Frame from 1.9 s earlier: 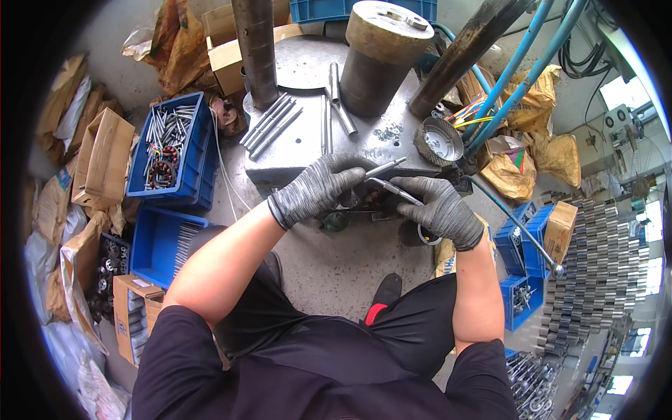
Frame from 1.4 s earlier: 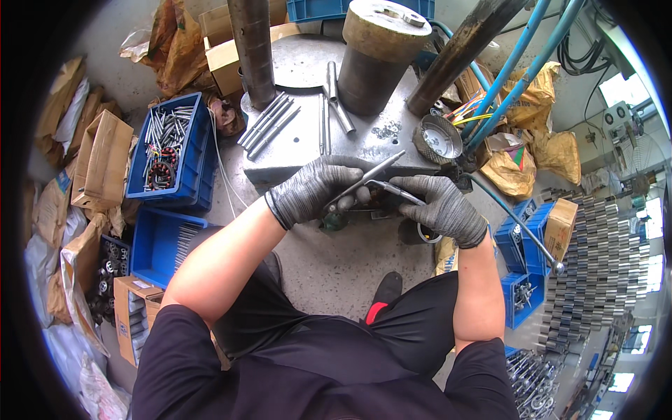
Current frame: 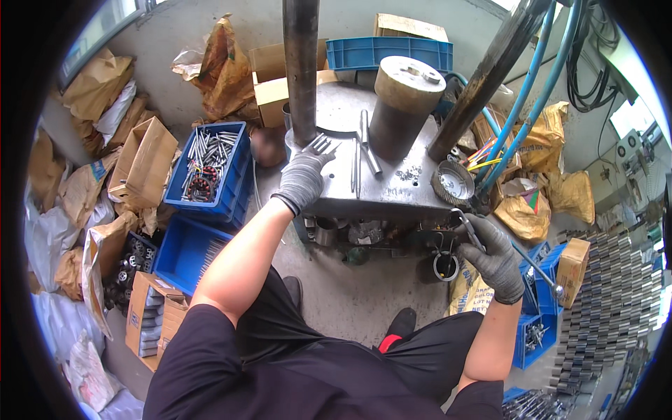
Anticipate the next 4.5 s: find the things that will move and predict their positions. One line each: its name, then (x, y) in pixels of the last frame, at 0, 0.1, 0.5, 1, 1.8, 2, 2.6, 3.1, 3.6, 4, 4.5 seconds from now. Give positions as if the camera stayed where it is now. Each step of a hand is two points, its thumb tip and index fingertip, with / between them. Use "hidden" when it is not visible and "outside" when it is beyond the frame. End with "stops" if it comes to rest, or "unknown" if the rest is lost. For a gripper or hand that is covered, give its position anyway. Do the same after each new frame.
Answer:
metal circlip pliers: (469, 230) (477, 228) (447, 228) (426, 224) (435, 227) (436, 229) (449, 229) (448, 269) (460, 261) (461, 266) (460, 267)
bunch of steel shafts: (314, 150) (321, 152) (314, 158) (304, 171) (288, 154) (292, 157) (275, 167) (224, 280) (208, 262) (224, 249) (226, 254)
left hand: (317, 170)/(332, 154) (321, 171)/(331, 159) (300, 171)/(309, 146) (310, 171)/(314, 159) (298, 150)/(297, 150) (307, 138)/(294, 145) (264, 144)/(267, 153) (223, 267)/(224, 267) (212, 262)/(215, 263) (232, 249)/(234, 247) (232, 257)/(229, 243)
right hand: (462, 251)/(464, 220) (469, 248)/(472, 219) (445, 244)/(446, 222) (434, 246)/(432, 225) (435, 243)/(433, 224) (439, 246)/(438, 226) (450, 245)/(447, 222) (453, 284)/(448, 267) (462, 275)/(458, 264) (462, 279)/(460, 269) (462, 280)/(460, 271)

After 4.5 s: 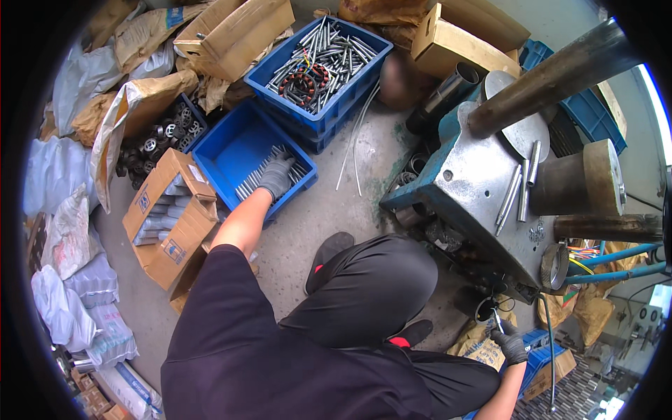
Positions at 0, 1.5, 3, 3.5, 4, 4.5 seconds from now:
metal circlip pliers: (498, 321) (497, 323) (517, 272) (514, 234) (527, 233) (527, 245)
slim steel shaft: (507, 195) (507, 195) (507, 195) (487, 177) (490, 171) (485, 171)
left hand: (288, 176)/(293, 158) (277, 144)/(274, 146) (516, 168)/(512, 157) (484, 179)/(487, 161) (471, 172)/(484, 145) (460, 168)/(473, 153)
right hand: (492, 334)/(494, 324) (492, 334)/(493, 323) (513, 278)/(519, 272) (512, 248)/(522, 235) (520, 242)/(526, 237) (522, 247)/(529, 244)

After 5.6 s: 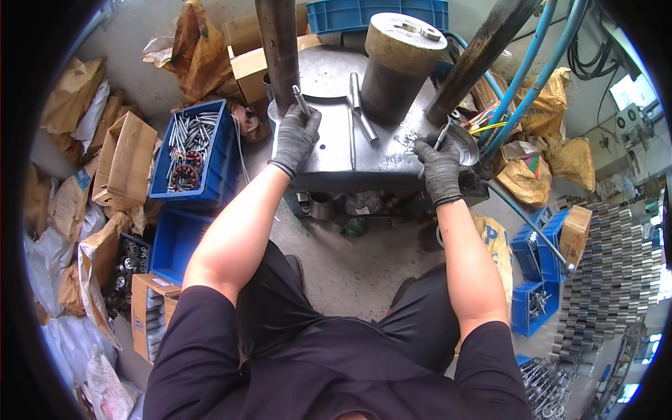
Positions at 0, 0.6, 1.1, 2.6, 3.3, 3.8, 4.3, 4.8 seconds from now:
metal circlip pliers: (441, 138) (448, 170) (431, 169) (400, 163) (401, 163) (416, 159) (430, 167) (423, 173)
slim steel shaft: (303, 107) (345, 100) (390, 145) (354, 124) (354, 123) (370, 126) (385, 148) (403, 155)
left hand: (319, 117)/(315, 116) (352, 114)/(351, 110) (404, 169)/(402, 164) (371, 141)/(369, 142) (370, 141)/(368, 143) (378, 143)/(379, 139) (374, 151)/(380, 137) (389, 175)/(397, 157)
right hand: (416, 145)/(424, 140) (422, 173)/(429, 164) (409, 176)/(415, 164) (414, 184)/(407, 148) (415, 185)/(408, 148) (423, 173)/(418, 148) (432, 179)/(425, 155) (423, 195)/(416, 174)

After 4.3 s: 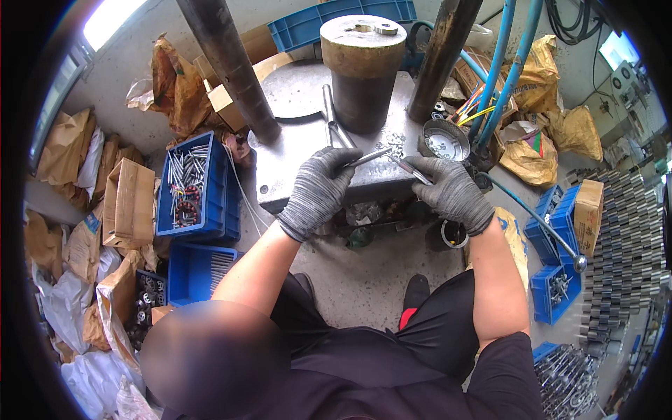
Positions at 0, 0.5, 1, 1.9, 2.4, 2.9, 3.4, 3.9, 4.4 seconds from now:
metal circlip pliers: (414, 172) (407, 180) (396, 187) (390, 194) (386, 192) (388, 185) (412, 149) (383, 164) (382, 179)
slim steel shaft: (362, 161) (381, 166) (382, 167) (381, 167) (375, 162) (361, 156) (343, 130) (336, 132) (328, 123)
left hand: (351, 167)/(356, 150) (368, 190)/(376, 168) (358, 177)/(375, 166) (349, 179)/(380, 167) (347, 177)/(381, 165) (336, 164)/(373, 152) (332, 149)/(346, 129) (322, 141)/(343, 130) (320, 147)/(336, 121)
right hand: (417, 185)/(406, 161) (409, 204)/(400, 181) (404, 210)/(389, 191) (396, 216)/(380, 200) (391, 212)/(375, 188) (393, 216)/(374, 194) (407, 169)/(409, 156) (393, 175)/(389, 157) (390, 187)/(383, 166)

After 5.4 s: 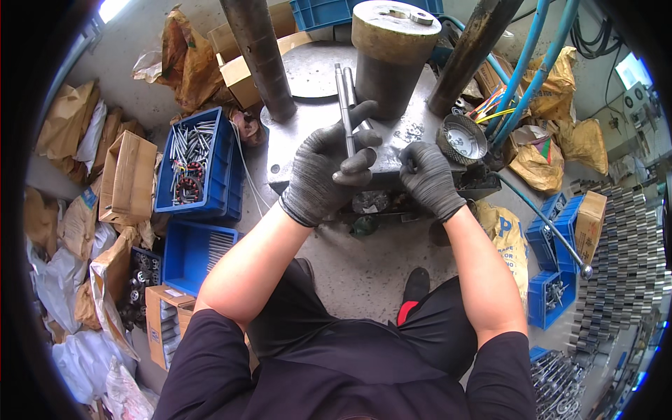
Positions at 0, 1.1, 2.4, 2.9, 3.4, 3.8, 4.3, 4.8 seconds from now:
metal circlip pliers: (405, 160) (411, 160) (449, 146) (453, 164) (425, 181) stops
slim steel shaft: (345, 111) (342, 119) (389, 129) (398, 144) (400, 163) (400, 163) (403, 163) (391, 160)
left hand: (334, 127)/(372, 107) (364, 140)/(369, 145) (379, 154)/(382, 140) (376, 157)/(381, 139) (386, 167)/(395, 154) (386, 162)/(393, 164) (393, 161)/(398, 164) (379, 152)/(390, 161)
right hand: (404, 168)/(404, 160) (420, 188)/(419, 145) (443, 162)/(446, 139) (450, 179)/(445, 152) (431, 202)/(420, 173) (428, 205)/(414, 178) (432, 202)/(422, 175) (434, 209)/(417, 182)

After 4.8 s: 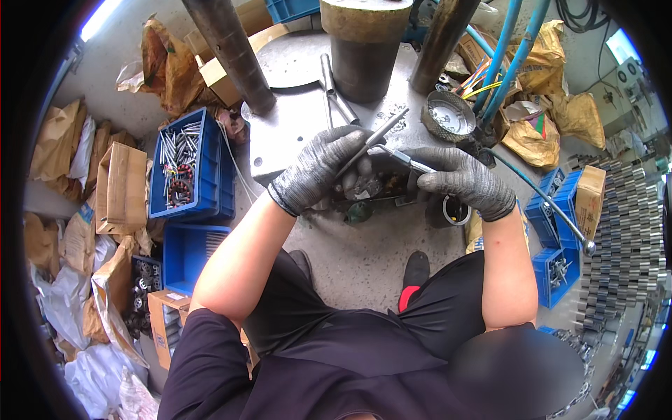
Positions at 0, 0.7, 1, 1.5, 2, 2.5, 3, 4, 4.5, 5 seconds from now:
metal circlip pliers: (411, 162) (419, 146) (403, 149) (381, 161) (385, 159) (401, 139) (402, 145) (413, 100) (410, 105) (393, 112)
slim steel shaft: (373, 141) (290, 106) (273, 113) (271, 112) (266, 123) stops
slim steel shaft: (328, 111) (328, 111) (328, 111) (328, 111) (307, 119) (272, 130) (265, 118) (287, 99) stops
left hand: (360, 134)/(374, 142) (296, 115)/(300, 119) (278, 121)/(274, 112) (284, 121)/(283, 110) (336, 161)/(334, 152) (327, 130)/(324, 118) (300, 103)/(293, 96) (330, 114)/(325, 104) stops
right hand: (422, 188)/(403, 162) (415, 161)/(412, 144) (409, 165)/(405, 147) (397, 168)/(392, 150) (396, 169)/(389, 147) (406, 154)/(402, 139) (397, 152)/(396, 140) (401, 120)/(408, 94) (402, 121)/(407, 111) (392, 130)/(397, 119)

